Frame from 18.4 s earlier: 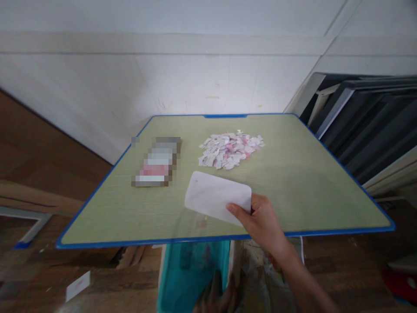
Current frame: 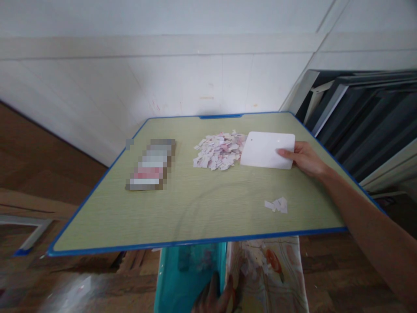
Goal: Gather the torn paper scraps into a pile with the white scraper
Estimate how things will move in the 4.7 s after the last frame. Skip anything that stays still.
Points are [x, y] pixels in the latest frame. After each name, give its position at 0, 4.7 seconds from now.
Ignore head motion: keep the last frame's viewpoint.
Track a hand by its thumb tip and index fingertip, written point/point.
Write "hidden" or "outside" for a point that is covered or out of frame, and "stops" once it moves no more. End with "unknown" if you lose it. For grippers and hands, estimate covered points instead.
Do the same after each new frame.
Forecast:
right hand: [279, 153]/[275, 151] [285, 142]/[280, 140]

